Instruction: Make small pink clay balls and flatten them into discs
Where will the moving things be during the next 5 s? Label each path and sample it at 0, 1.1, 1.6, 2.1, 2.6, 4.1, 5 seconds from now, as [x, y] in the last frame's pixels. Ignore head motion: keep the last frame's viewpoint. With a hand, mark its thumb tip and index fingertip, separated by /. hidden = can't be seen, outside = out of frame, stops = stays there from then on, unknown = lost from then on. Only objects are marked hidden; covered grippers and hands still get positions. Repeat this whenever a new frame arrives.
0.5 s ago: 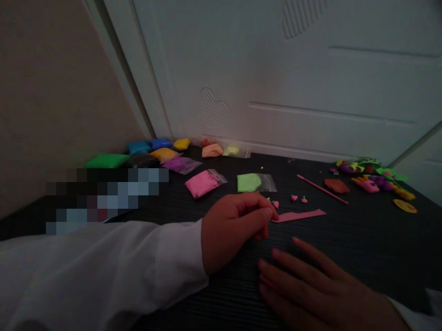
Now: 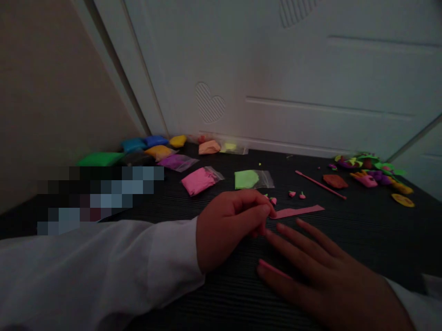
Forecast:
pink clay roll: [275, 269] hidden hidden hidden [272, 246] [265, 239] hidden
left hand: [271, 209]/[277, 219] [265, 198]/[272, 206] [265, 198]/[272, 208] [267, 201]/[274, 210] [264, 195]/[271, 204] [267, 199]/[273, 207] [266, 199]/[273, 207]
right hand: [287, 304]/[258, 262] [276, 266]/[254, 250] [276, 295]/[252, 252] [274, 277]/[250, 253] [274, 297]/[255, 240] [282, 250]/[272, 232] [283, 318]/[254, 252]

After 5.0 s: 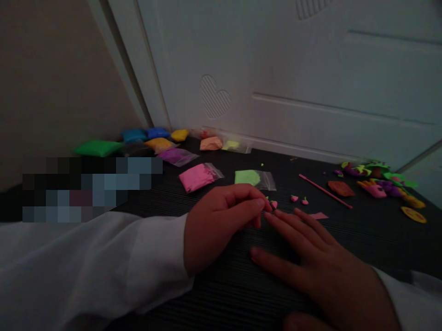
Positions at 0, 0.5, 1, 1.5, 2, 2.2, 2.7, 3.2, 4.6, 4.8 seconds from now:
pink clay roll: hidden hidden hidden hidden [261, 299] [258, 265] [263, 254] hidden [257, 253] [258, 253]
left hand: [266, 203]/[273, 212] [267, 202]/[273, 213] [265, 201]/[272, 211] [266, 201]/[273, 213] [267, 202]/[273, 214] [267, 203]/[274, 214] [269, 204]/[274, 216] [266, 203]/[272, 216] [263, 195]/[271, 202] [256, 185]/[262, 183]
right hand: outside/[249, 259] [269, 315]/[249, 258] [269, 307]/[248, 259] [270, 301]/[247, 259] [274, 310]/[242, 298] [270, 315]/[252, 254] [281, 263]/[278, 263] [273, 278]/[253, 242] [268, 292]/[252, 244] [268, 275]/[243, 253]

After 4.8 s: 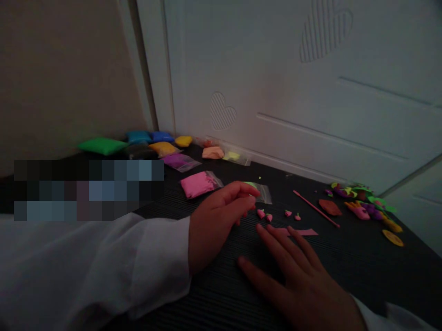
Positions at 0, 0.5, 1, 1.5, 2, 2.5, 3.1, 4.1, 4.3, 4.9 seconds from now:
pink clay roll: [252, 265] [254, 264] [255, 262] [257, 281] [251, 270] [260, 283] hidden [251, 266] [252, 268] [255, 275]
left hand: [256, 199]/[262, 197] [253, 196]/[258, 199] [255, 196]/[259, 200] [257, 198]/[259, 203] [256, 202]/[261, 203] [257, 204]/[263, 205] [257, 204]/[263, 207] [257, 207]/[264, 211] [258, 207]/[264, 212] [261, 206]/[267, 214]
right hand: [261, 290]/[239, 264] [261, 299]/[240, 266] [259, 308]/[245, 255] [264, 297]/[237, 278] [269, 283]/[262, 267] [272, 292]/[269, 286] outside/[247, 261] outside/[247, 261] outside/[245, 268] outside/[248, 262]

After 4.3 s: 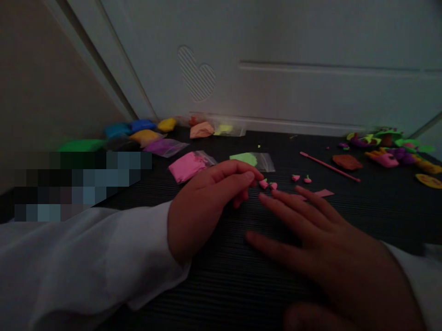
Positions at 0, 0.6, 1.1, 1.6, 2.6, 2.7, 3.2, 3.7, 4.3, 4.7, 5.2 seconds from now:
pink clay roll: [257, 242] [261, 248] hidden hidden [266, 259] [268, 236] hidden hidden [263, 265] [261, 255] [257, 244]
right hand: [275, 314]/[249, 243] [282, 327]/[252, 237] [271, 257]/[239, 246] [273, 278]/[243, 248] [277, 254]/[247, 242] [275, 256]/[247, 238] [272, 275]/[245, 239] [273, 280]/[246, 242] [278, 261]/[246, 247] [275, 272]/[247, 238] [281, 249]/[253, 229]

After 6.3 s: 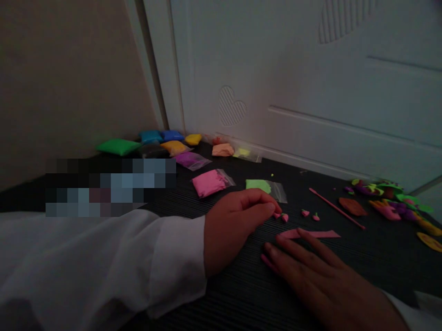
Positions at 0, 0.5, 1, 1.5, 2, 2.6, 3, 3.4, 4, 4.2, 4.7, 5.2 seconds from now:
pink clay roll: [270, 265] hidden hidden hidden [272, 262] [274, 259] [276, 274] [276, 269] [276, 262] [270, 278] [273, 284] [272, 282]
right hand: [292, 301]/[266, 272] [290, 315]/[259, 292] [288, 301]/[261, 276] [286, 297]/[259, 273] [289, 295]/[262, 275] [293, 265]/[286, 264] [283, 304]/[268, 259] [282, 302]/[259, 271] [285, 315]/[262, 261] [287, 310]/[262, 269] [286, 308]/[261, 266] [285, 298]/[256, 276]

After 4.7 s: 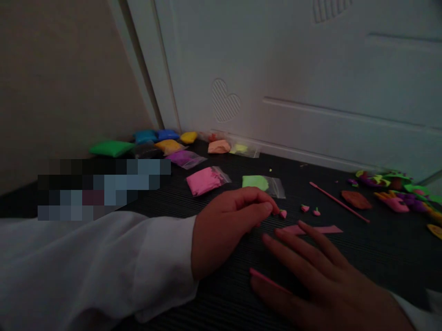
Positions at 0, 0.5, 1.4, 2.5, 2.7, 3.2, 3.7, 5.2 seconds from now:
pink clay roll: [270, 281] [269, 280] [269, 269] [279, 265] [271, 260] [279, 273] [277, 268] [277, 266]
pink plastic clay knife: [311, 230] [311, 230] [288, 231] [315, 249] [317, 246] [306, 263] [296, 255] [293, 253]
left hand: [273, 205]/[282, 213] [272, 205]/[282, 214] [268, 201]/[278, 203] [268, 269]/[269, 264] [269, 274]/[275, 262] [266, 253]/[274, 252] [261, 265]/[276, 273] [267, 273]/[265, 273]
right hand: [283, 306]/[256, 264] [282, 296]/[251, 274] [303, 247]/[292, 237] [326, 255]/[315, 251] [325, 252]/[313, 246] [325, 285]/[298, 261] [319, 277]/[294, 263] [316, 274]/[292, 261]

